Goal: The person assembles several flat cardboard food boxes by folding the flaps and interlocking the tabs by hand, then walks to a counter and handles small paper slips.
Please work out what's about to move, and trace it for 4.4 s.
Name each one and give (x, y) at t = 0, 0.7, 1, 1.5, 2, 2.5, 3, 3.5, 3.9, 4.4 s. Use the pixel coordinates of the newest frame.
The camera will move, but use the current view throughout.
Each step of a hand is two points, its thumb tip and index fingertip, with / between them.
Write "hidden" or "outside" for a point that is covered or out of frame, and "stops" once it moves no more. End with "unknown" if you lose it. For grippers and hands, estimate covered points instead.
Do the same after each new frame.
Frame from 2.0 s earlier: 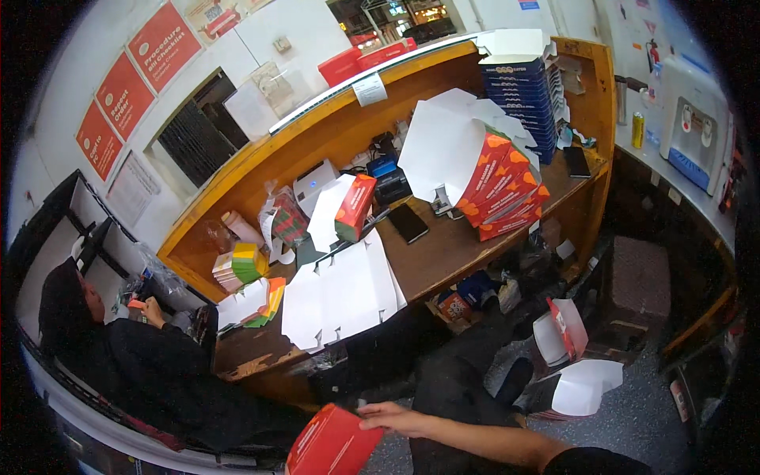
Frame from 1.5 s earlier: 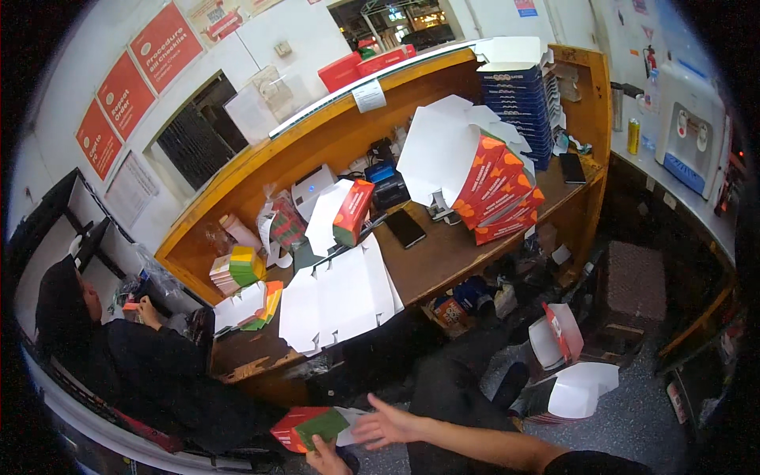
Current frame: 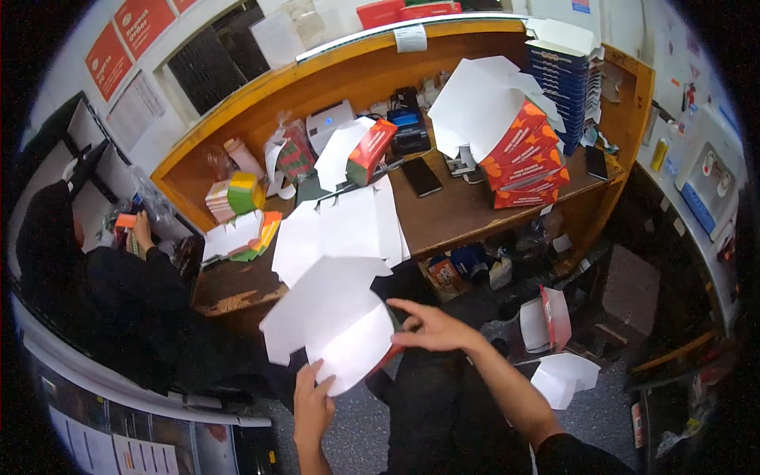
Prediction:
red and green cardboard food box: (340, 325) (400, 142) stops
red and green cardboard food box: (337, 232) (337, 232) (337, 232) (341, 239) (343, 240) (343, 243) (389, 363) (380, 380) (357, 392) (351, 385)
left hand: (324, 396)/(332, 377) (362, 281)/(353, 257) (371, 276)/(367, 263) (363, 271)/(361, 266) (367, 273)/(363, 269) (361, 275)/(360, 269) (405, 399)/(405, 394) (361, 393)/(364, 390) (355, 400)/(353, 396) (377, 424)/(376, 422)
right hand: (393, 338)/(391, 302) (401, 198)/(404, 184) (437, 226)/(441, 219) (437, 227)/(439, 221) (440, 227)/(442, 220) (439, 227)/(440, 221) (440, 231)/(439, 224) (388, 367)/(376, 341) (376, 388)/(369, 375) (414, 345)/(409, 337)

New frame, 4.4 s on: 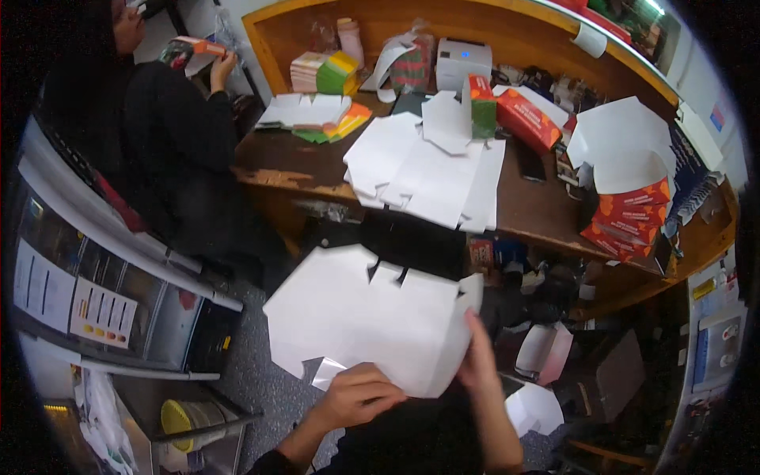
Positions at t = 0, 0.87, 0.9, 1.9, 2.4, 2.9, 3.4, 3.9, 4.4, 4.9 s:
red and green cardboard food box: (370, 325) (315, 430) (321, 430) (423, 400) (441, 378) (403, 172) (413, 75) (419, 86) (416, 82) hidden
left hand: (391, 385)/(390, 381) (339, 426)/(344, 411) (346, 426)/(349, 411) (402, 382)/(385, 400) (415, 368)/(399, 365) (410, 257)/(389, 218) (449, 150)/(451, 139) (422, 127)/(427, 113) (358, 329)/(353, 319) outside
right hand: (461, 319)/(454, 306) (381, 443)/(380, 434) (382, 442)/(384, 432) (454, 377)/(465, 359) (443, 402)/(455, 356) (507, 277)/(451, 297) (476, 115)/(477, 127) (500, 202)/(501, 210) (410, 264)/(411, 259) (300, 340)/(303, 336)

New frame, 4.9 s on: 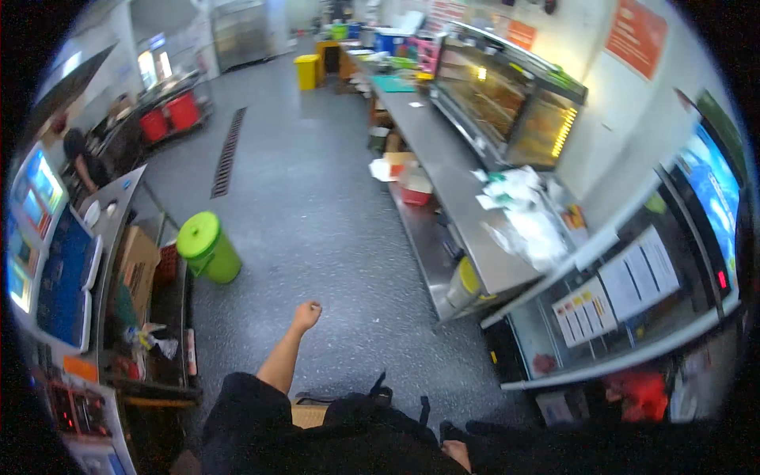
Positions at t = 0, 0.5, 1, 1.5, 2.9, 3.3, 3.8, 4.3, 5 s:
red and white open food box: hidden hidden hidden hidden hidden hidden (359, 122) (363, 88) (388, 108)
left hand: (320, 313)/(318, 310) (307, 360)/(304, 366) (284, 276)/(284, 281) (264, 223)/(262, 229) (318, 125)/(316, 129) (319, 127)/(318, 130) (345, 123)/(350, 113) (353, 90)/(350, 88) (378, 102)/(378, 111)
right hand: (439, 443)/(439, 444) (408, 314)/(411, 318) (386, 227)/(388, 228) (371, 208)/(371, 213) (376, 185)/(381, 189) (378, 177)/(384, 181) (362, 132)/(362, 135) (367, 96)/(365, 98) (401, 111)/(399, 118)

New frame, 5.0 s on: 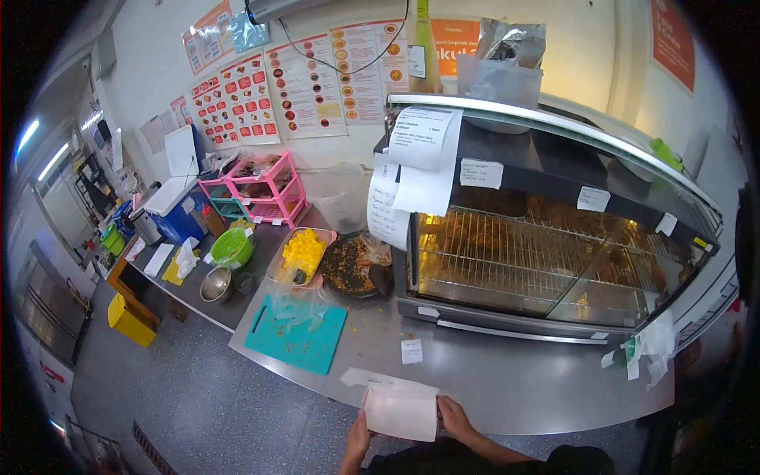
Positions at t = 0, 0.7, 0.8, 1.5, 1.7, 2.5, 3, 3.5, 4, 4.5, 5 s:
red and white open food box: (398, 406) (444, 397) (447, 395) (481, 347) stops
long printed paper receipt: (425, 157) (425, 157) (425, 157) (425, 157) (397, 166) (328, 376) (299, 362) (363, 378) (390, 417) (418, 379) (445, 384)
small torn receipt slip: hidden hidden hidden hidden hidden hidden (379, 409) (402, 419) (411, 467) (447, 468) outside
left hand: (364, 413)/(373, 412) (405, 401)/(404, 396) (409, 397)/(407, 392) (318, 372)/(320, 366) (299, 355)/(298, 346) (340, 378)/(344, 376) (316, 353)/(320, 354) (303, 365)/(307, 360) (376, 412)/(392, 404) (418, 398)/(419, 380) (435, 391)/(436, 377)
right hand: (442, 399)/(434, 398) (478, 376)/(467, 381) (483, 373)/(472, 378) (460, 169)/(463, 153) (392, 201)/(397, 198) (358, 381)/(363, 369) (369, 386)/(372, 386) (401, 391)/(401, 395) (420, 438)/(421, 438) (466, 453)/(466, 452) outside

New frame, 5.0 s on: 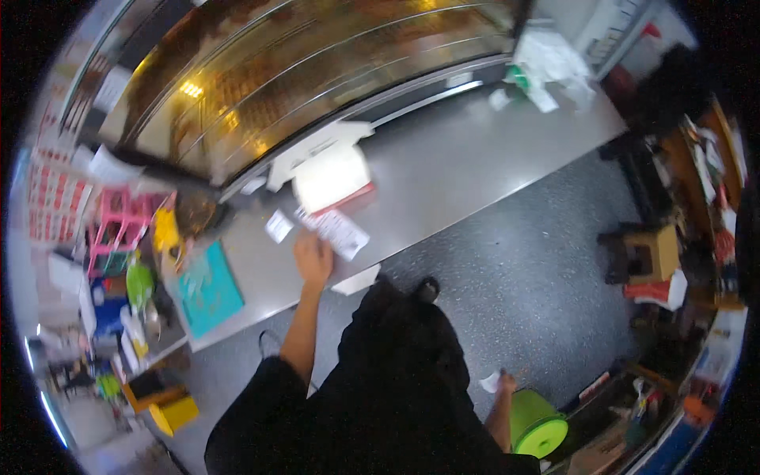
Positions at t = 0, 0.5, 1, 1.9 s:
small torn receipt slip: (490, 382) (503, 281) (536, 350) hidden
left hand: (331, 244)/(320, 230) (476, 220)/(478, 217) (514, 145)/(513, 143) (597, 177)/(593, 178)
right hand: (503, 368)/(500, 370) (518, 268)/(514, 265) (542, 334)/(540, 338) (611, 292)/(608, 295)

